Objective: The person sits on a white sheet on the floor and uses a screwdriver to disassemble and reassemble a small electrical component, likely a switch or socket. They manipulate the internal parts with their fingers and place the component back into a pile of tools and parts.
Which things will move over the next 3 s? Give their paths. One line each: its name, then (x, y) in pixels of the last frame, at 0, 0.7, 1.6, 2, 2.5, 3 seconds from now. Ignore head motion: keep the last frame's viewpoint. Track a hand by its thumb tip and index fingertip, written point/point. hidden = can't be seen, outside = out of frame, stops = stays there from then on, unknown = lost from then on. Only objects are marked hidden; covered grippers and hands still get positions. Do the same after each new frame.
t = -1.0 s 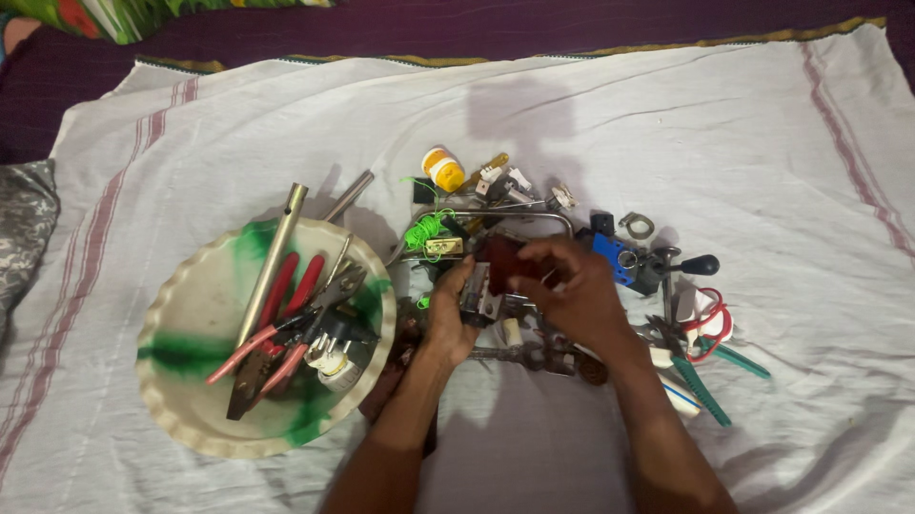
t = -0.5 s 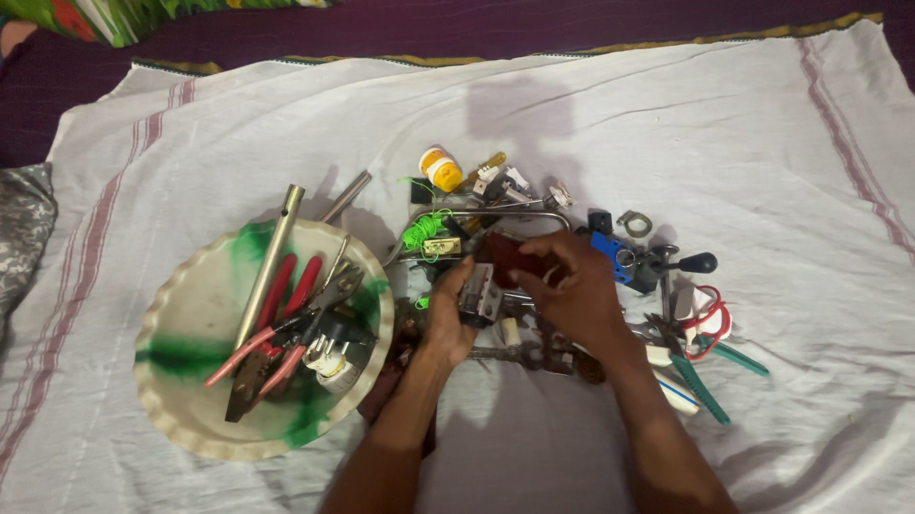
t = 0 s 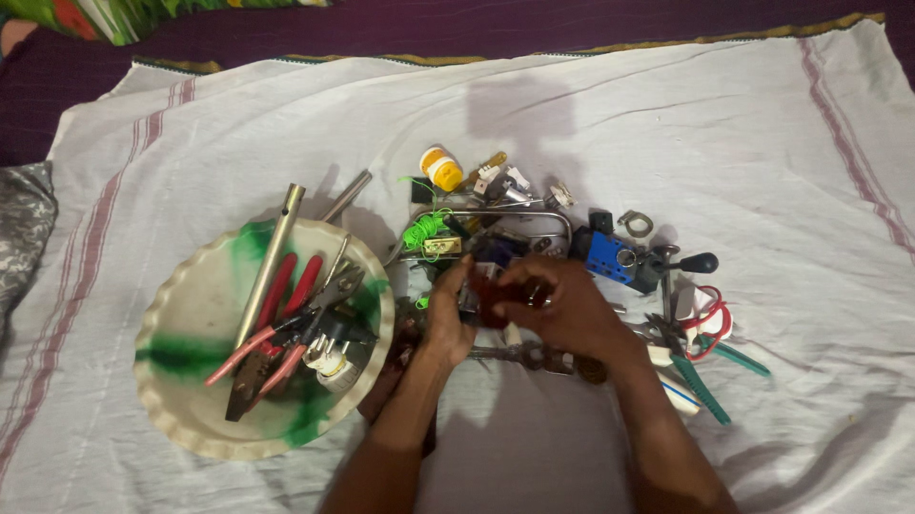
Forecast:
black and silver electrical switch block: (475, 296) (486, 310) (496, 304) (498, 302) (490, 303) (479, 300)
dark red plastic piece: (503, 296) (504, 291) (525, 269) (550, 253) (517, 283) (515, 291)
left hand: (461, 264)/(479, 264) (446, 261)/(497, 251) (476, 258)/(500, 249) (486, 264)/(508, 253) (481, 263)/(494, 247) (472, 261)/(492, 258)
right hand: (497, 312)/(500, 287) (492, 305)/(497, 276) (516, 272)/(535, 253) (542, 248)/(560, 235) (518, 295)/(520, 275) (508, 304)/(510, 286)

